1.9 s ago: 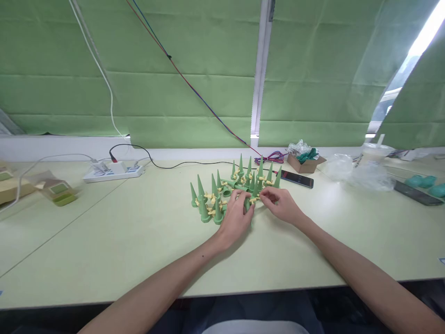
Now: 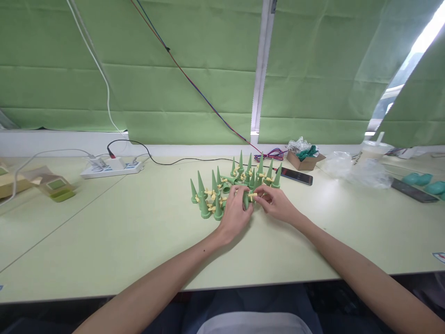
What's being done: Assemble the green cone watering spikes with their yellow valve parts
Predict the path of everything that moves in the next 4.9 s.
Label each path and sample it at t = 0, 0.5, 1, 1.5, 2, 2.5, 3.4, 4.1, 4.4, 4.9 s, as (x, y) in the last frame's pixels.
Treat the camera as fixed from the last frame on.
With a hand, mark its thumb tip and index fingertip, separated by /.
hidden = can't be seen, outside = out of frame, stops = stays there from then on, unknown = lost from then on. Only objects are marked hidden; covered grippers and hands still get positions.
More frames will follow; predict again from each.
right hand: (254, 197)/(255, 197) (256, 192)/(265, 207) (254, 197)/(256, 201) (255, 192)/(266, 208) (254, 196)/(255, 198) (255, 193)/(266, 207) (255, 195)/(264, 206) (254, 199)/(256, 202) (255, 197)/(262, 205) (253, 198)/(255, 202)

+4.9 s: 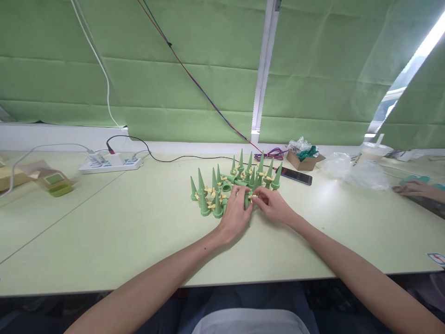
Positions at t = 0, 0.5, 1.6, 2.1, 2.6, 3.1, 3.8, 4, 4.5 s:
green cone watering spike with yellow valve: (247, 200) (247, 202) (247, 201) (248, 202) (248, 202) (248, 201) (252, 198) (254, 197) (256, 199)
left hand: (251, 201)/(252, 193) (251, 202)/(252, 193) (251, 202)/(252, 194) (251, 203)/(252, 194) (251, 204)/(254, 195) (255, 201)/(254, 195) (255, 201)/(258, 198) (257, 202)/(255, 206) (260, 206)/(254, 213)
right hand: (252, 197)/(254, 200) (253, 198)/(258, 204) (253, 196)/(255, 201) (254, 197)/(257, 203) (254, 198)/(258, 204) (255, 194)/(258, 202) (258, 188)/(264, 200) (257, 188)/(268, 200) (260, 188)/(259, 197)

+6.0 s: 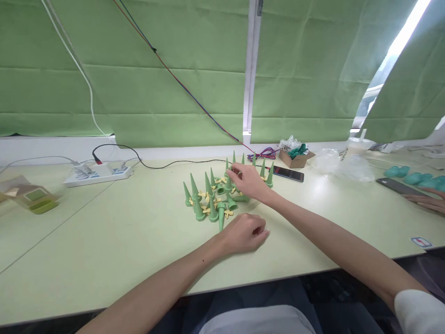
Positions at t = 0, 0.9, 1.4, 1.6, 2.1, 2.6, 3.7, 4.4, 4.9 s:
green cone watering spike with yellow valve: (229, 181) (208, 184) stops
green cone watering spike with yellow valve: (213, 211) (213, 211) (213, 211) (213, 211) (213, 211) (213, 210) (223, 200) (231, 202) (231, 202)
left hand: (265, 232)/(253, 235) (264, 233)/(254, 236) (265, 233)/(254, 236) (266, 235)/(254, 237) (269, 244)/(257, 246) stops
right hand: (228, 171)/(236, 178) (208, 172)/(211, 179) (209, 177)/(211, 183) (210, 176)/(210, 178) (224, 198)/(224, 199) (212, 209)/(218, 208) (224, 190)/(233, 195) (236, 179)/(239, 184) (234, 179)/(232, 178)

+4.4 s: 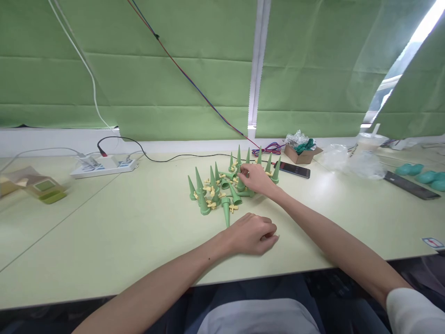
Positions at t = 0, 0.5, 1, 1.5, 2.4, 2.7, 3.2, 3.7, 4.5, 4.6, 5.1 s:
right hand: (240, 174)/(243, 179) (239, 173)/(236, 173) (227, 208)/(218, 209) (224, 211)/(213, 208) (228, 208)/(210, 208) (226, 209)/(214, 209) (227, 210)/(211, 206) (224, 211)/(214, 209) (220, 210)/(220, 210) (219, 210)/(220, 211) (228, 201)/(234, 205)

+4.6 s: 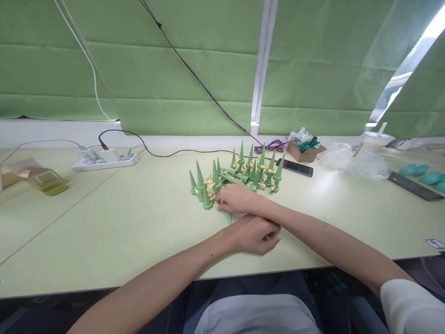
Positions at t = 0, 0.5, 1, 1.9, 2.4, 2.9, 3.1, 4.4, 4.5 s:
green cone watering spike with yellow valve: hidden (235, 193) (237, 193) (242, 193) (250, 191) (248, 185) (247, 180) (245, 171) (244, 170)
left hand: (275, 240)/(265, 241) (277, 240)/(266, 241) (275, 231)/(262, 235) (280, 224)/(260, 231) (247, 180)/(244, 186) (250, 181)/(243, 178) (248, 177)/(240, 171) (247, 172)/(237, 166) (247, 172)/(238, 166)
right hand: (220, 206)/(222, 207) (230, 197)/(236, 202) (249, 198)/(252, 199) (254, 197)/(251, 198) (257, 194)/(256, 194) (255, 197)/(256, 191) (251, 196)/(253, 190) (236, 209)/(233, 203) (236, 210)/(233, 202)

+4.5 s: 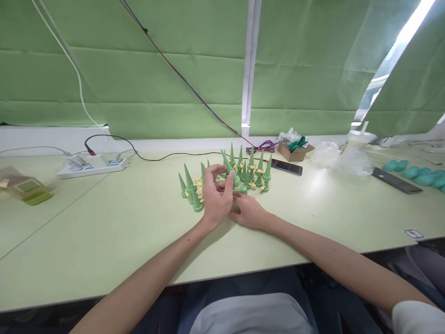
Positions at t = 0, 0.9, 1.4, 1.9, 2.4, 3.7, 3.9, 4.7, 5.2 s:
green cone watering spike with yellow valve: (232, 173) (235, 180) (236, 183) (240, 193) (239, 194) (239, 196) (238, 194) (238, 194) hidden
green cone watering spike with yellow valve: (216, 205) (216, 205) (216, 205) (216, 205) (216, 205) (216, 205) (216, 205) (216, 205) (242, 192)
right hand: (227, 212)/(224, 204) (231, 204)/(228, 204) (239, 199)/(236, 201) (248, 197)/(247, 201) (249, 199)/(250, 202) (250, 196)/(250, 197) (250, 196)/(250, 195) (251, 198)/(247, 200) (252, 190)/(251, 196)

